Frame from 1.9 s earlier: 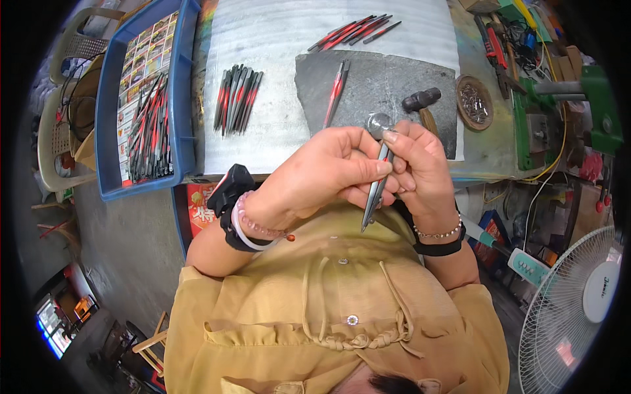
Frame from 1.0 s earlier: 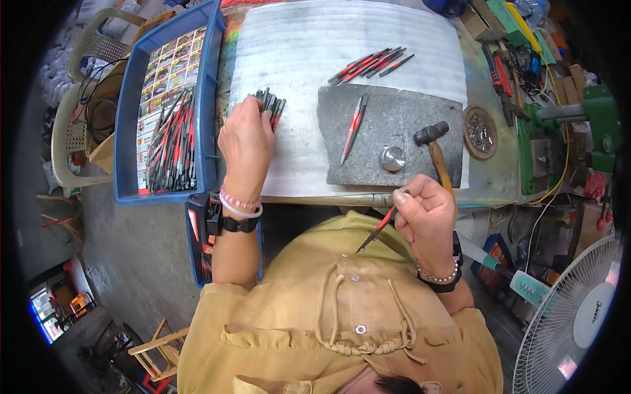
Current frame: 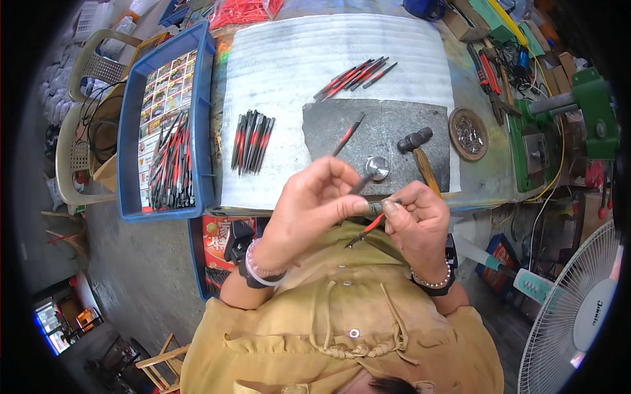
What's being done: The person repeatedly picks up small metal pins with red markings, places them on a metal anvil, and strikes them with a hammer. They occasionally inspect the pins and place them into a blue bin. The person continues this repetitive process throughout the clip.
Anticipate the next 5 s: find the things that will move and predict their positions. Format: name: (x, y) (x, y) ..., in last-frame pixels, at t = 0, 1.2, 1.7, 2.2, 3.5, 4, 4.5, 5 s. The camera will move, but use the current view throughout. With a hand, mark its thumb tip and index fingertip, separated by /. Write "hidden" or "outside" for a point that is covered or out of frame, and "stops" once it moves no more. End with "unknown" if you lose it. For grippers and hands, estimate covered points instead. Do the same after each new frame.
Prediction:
red and black metal pin: (371, 228) (370, 241) (374, 250) (370, 249) (378, 238) (385, 222) (362, 220) (469, 219)
red and black metal pin: (359, 186) (370, 237) (372, 247) (363, 250) (369, 241) (372, 231) (347, 222) (247, 127)
left hand: (366, 197)/(354, 186) (377, 233)/(368, 229) (381, 243)/(373, 238) (380, 229)/(369, 229) (382, 210)/(381, 216) (379, 192)/(388, 208) (359, 198)/(359, 207) (263, 128)/(253, 126)
right hand: (386, 205)/(390, 206) (381, 225)/(385, 223) (384, 227)/(391, 232) (381, 208)/(388, 218) (387, 189)/(394, 204) (393, 177)/(400, 194) (377, 182)/(382, 196) (495, 186)/(489, 197)

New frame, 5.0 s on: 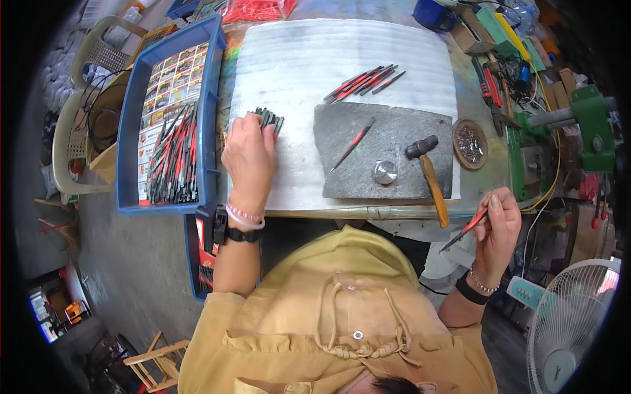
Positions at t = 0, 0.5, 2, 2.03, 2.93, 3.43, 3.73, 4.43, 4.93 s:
red and black metal pin: (470, 225) (469, 218) (395, 232) (395, 232) (408, 237) (413, 247) (414, 246) (491, 219) (502, 169)
red and black metal pin: (355, 143) (364, 141) (392, 228) (392, 229) (405, 236) (410, 245) (411, 244) (384, 205) (256, 127)
left hand: (272, 126)/(262, 124) (354, 146)/(347, 142) (388, 236)/(390, 233) (391, 235)/(391, 232) (415, 214)/(413, 216) (416, 225)/(417, 229) (417, 224)/(422, 229) (383, 201)/(385, 196) (262, 127)/(257, 123)
right hand: (496, 193)/(490, 204) (488, 190)/(484, 198) (396, 219)/(401, 221) (398, 217)/(402, 222) (422, 191)/(427, 207) (423, 198)/(427, 215) (423, 197)/(426, 212) (504, 186)/(500, 188) (506, 150)/(507, 157)

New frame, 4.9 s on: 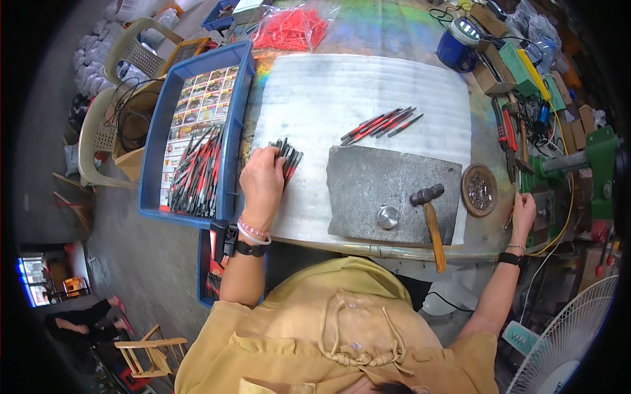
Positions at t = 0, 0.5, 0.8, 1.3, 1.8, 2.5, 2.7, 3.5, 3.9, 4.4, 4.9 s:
ball-peen hammer with wooden handle: (432, 219) (432, 219) (432, 219) (434, 216) (458, 217) (489, 177) (486, 175) (482, 212) (412, 240) (424, 233) (417, 240)
red and black metal pin: hidden hidden hidden (359, 129) (344, 153) (340, 207) (334, 215) (345, 215) (377, 251) (355, 215) (358, 218)
left hand: (282, 157)/(277, 153) (266, 157)/(264, 153) (332, 149)/(333, 143) (350, 136)/(341, 132) (334, 151)/(331, 148) (346, 213)/(343, 204) (350, 221)/(351, 214) (365, 232)/(369, 229) (386, 265)/(394, 255) (366, 230)/(376, 231) (363, 227)/(374, 228)
right hand: (518, 194)/(519, 201) (507, 221)/(506, 219) (445, 240)/(450, 228) (433, 240)/(440, 216) (448, 232)/(452, 221) (477, 190)/(484, 187) (476, 186)/(482, 187) (459, 221)/(458, 224) (391, 263)/(385, 257) (397, 251)/(401, 257) (389, 252)/(392, 252)

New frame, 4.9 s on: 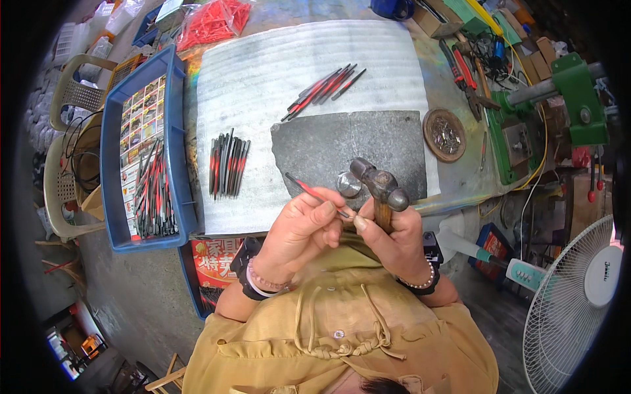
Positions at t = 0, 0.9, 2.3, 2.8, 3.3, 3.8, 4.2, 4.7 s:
ball-peen hammer with wooden handle: (383, 204) (357, 178) (388, 158) (392, 170) (387, 178) (413, 206) (411, 209) (430, 216)
red and black metal pin: (315, 194) (288, 180) (317, 166) (349, 186) hidden hidden hidden hidden
left hand: (324, 202)/(336, 201) (301, 184)/(309, 185) (335, 174)/(338, 173) (339, 189)/(350, 180) (347, 187)/(354, 179) (347, 186)/(353, 181) (338, 190)/(356, 179) (347, 184)/(352, 179)
right hand: (360, 222)/(363, 221) (354, 198)/(361, 168) (384, 180)/(386, 155) (374, 196)/(379, 164) (385, 206)/(387, 171) (415, 239)/(418, 192) (445, 295)/(450, 266) (426, 244)/(428, 198)

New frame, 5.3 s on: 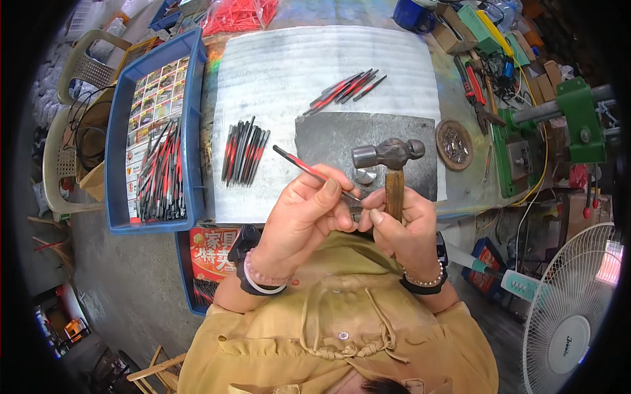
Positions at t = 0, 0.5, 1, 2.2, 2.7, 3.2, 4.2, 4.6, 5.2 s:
ball-peen hammer with wooden handle: (393, 179) (397, 181) (415, 164) (402, 165) (467, 158) (457, 127) (476, 127) (439, 168) (395, 186)
red and black metal pin: (314, 172) (322, 177) (326, 150) stops
red and black metal pin: hidden hidden hidden (311, 104) (298, 117) (318, 135) (356, 171) (341, 171) (333, 184)
left hand: (328, 180)/(344, 182) (341, 190)/(353, 191) (326, 174)/(319, 155) (310, 105)/(299, 105) (272, 119)/(271, 115) (357, 211)/(360, 198) (363, 198)/(367, 193) (355, 193)/(364, 185) (345, 195)/(348, 197)
right hand: (372, 214)/(366, 204) (377, 211)/(377, 212) (404, 181)/(402, 177) (398, 182)/(400, 176) (448, 165)/(449, 161) (452, 140)/(458, 137) (465, 140)/(465, 140) (422, 194)/(421, 189) (371, 225)/(374, 212)

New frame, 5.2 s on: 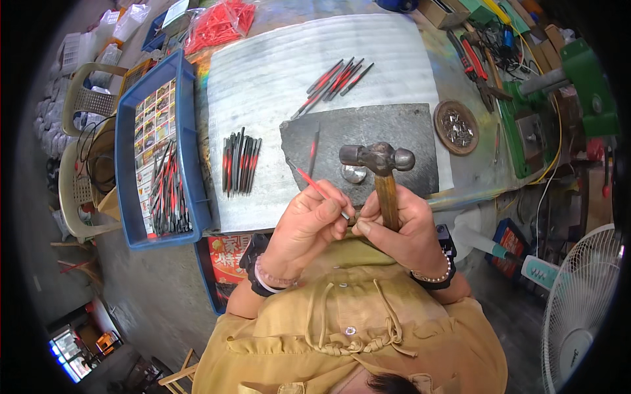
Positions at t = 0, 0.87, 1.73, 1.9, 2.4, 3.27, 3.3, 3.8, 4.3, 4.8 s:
ball-peen hammer with wooden handle: (385, 183) (391, 179) (409, 160) (399, 162) (397, 161) (396, 163) (396, 162) (402, 161) (401, 160) (378, 192)
red and black metal pin: (317, 188) (309, 191) (307, 168) (312, 167) (319, 169) (333, 178) (339, 183) (324, 166) (332, 176) hidden
left hand: (329, 199)/(336, 199) (339, 203)/(338, 197) (333, 176)/(338, 174) (336, 173)/(341, 171) (342, 173)/(344, 173) (348, 179)/(351, 175) (348, 179)/(351, 175) (344, 170)/(346, 172) (344, 175)/(350, 170) (355, 194)/(359, 182)
right hand: (361, 226)/(364, 212) (365, 215)/(371, 209) (394, 176)/(390, 171) (389, 179)/(388, 173) (388, 181)/(387, 176) (386, 182)/(386, 173) (386, 182)/(386, 173) (390, 181)/(388, 170) (389, 180)/(388, 170) (366, 199)/(374, 180)

